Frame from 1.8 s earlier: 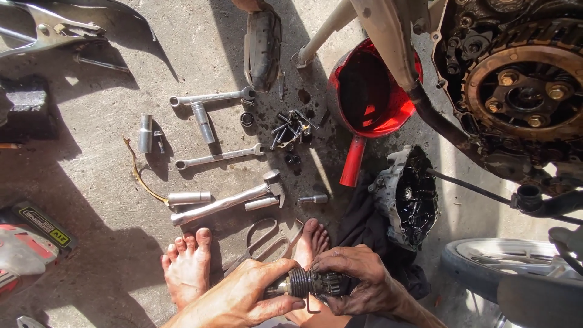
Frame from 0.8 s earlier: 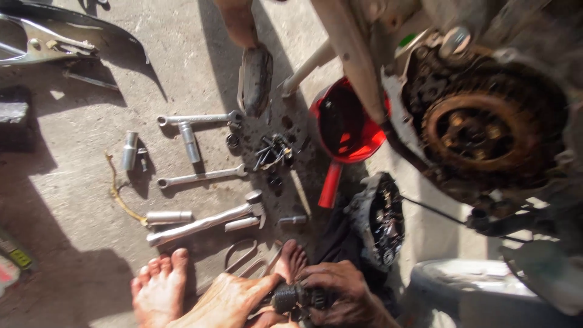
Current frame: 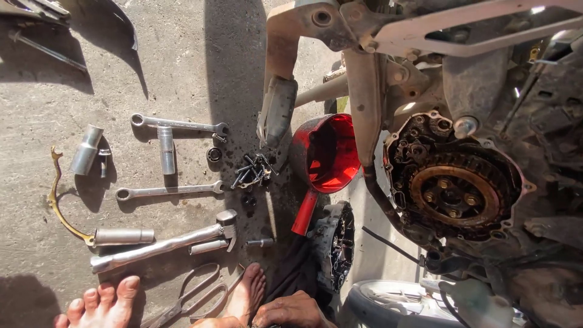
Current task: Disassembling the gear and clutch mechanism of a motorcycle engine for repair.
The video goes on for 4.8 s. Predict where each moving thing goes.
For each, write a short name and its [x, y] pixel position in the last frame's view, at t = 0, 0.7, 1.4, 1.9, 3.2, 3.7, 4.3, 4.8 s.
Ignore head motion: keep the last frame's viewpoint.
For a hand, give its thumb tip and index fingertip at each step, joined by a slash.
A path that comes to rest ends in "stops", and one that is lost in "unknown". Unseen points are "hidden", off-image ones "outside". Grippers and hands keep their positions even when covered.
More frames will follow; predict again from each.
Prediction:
geared shaft with coil spring: outside [264, 322] outside [261, 326] [266, 306] [227, 282] [257, 299] [254, 295]
left hand: [136, 281]/[124, 274] outside/[270, 313] outside/[281, 300] outside/[265, 284] [282, 287]/[256, 311] [236, 300]/[225, 283] [265, 315]/[248, 306] [260, 309]/[244, 310]
right hand: outside/[261, 323] outside/[279, 310] outside/[284, 320] outside/[283, 320] [265, 310]/[252, 283] [342, 295]/[345, 275] [333, 324]/[330, 307] [339, 326]/[331, 315]

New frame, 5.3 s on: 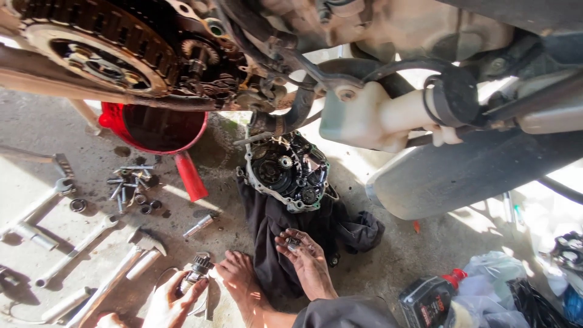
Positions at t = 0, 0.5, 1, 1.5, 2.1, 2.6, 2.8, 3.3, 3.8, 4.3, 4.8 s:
geared shaft with coil spring: [196, 272] [195, 273] [195, 272] [195, 272] [194, 273] [194, 273] [192, 275] [157, 265] [92, 222] [86, 210] [94, 206]
small metal gear: [292, 244] [281, 241] [269, 245] [268, 243] [252, 251] [247, 248] [243, 239] [206, 237] [132, 208] [133, 187] [182, 156]
left hand: [205, 280]/[201, 278] [205, 280]/[202, 275] [205, 281]/[201, 276] [204, 281]/[201, 278] [205, 281]/[200, 279] [202, 281]/[200, 279] [202, 282]/[199, 279] [173, 275]/[162, 267] [107, 233]/[89, 224] [105, 225]/[81, 214] [109, 227]/[84, 214]
right hand: [292, 244]/[287, 233] [277, 239]/[274, 234] [264, 243]/[261, 243] [265, 241]/[265, 235] [247, 253]/[247, 243] [243, 247]/[240, 237] [242, 241]/[240, 229] [202, 245]/[200, 228] [138, 213]/[126, 203] [143, 202]/[133, 190] [184, 162]/[180, 154]

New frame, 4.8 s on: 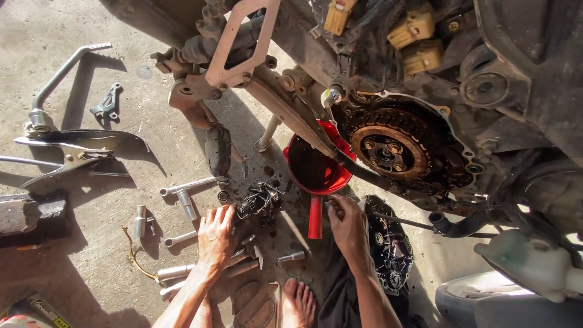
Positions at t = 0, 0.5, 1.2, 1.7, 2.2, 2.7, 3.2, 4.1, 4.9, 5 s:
geared shaft with coil spring: [248, 206] [243, 208] [247, 205] [253, 194] [239, 198] stops
small metal gear: [332, 202] hidden hidden hidden hidden [323, 172] [326, 175] [322, 178] [296, 189] [282, 196]
left hand: [242, 225]/[235, 207] [233, 227]/[224, 206] [245, 220]/[237, 201] [248, 201]/[241, 188] [245, 233]/[234, 214] [221, 269]/[211, 251] [225, 270]/[217, 253] stops
right hand: [333, 208]/[330, 200] [313, 171]/[310, 164] [320, 169]/[318, 169] [324, 174]/[323, 165] [320, 174]/[319, 166] [326, 182]/[321, 165] [328, 183]/[325, 183] [326, 185]/[324, 175] [301, 194]/[298, 184] [288, 198]/[284, 191]

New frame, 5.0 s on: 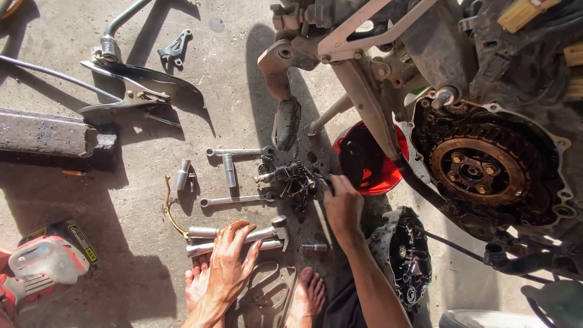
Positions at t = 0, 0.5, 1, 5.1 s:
small metal gear: [324, 184] [327, 192] outside hidden
left hand: [257, 242]/[253, 226] [259, 243]/[254, 225] [320, 289]/[321, 281] unknown
right hand: [331, 187]/[329, 179] [337, 205]/[333, 186] outside unknown

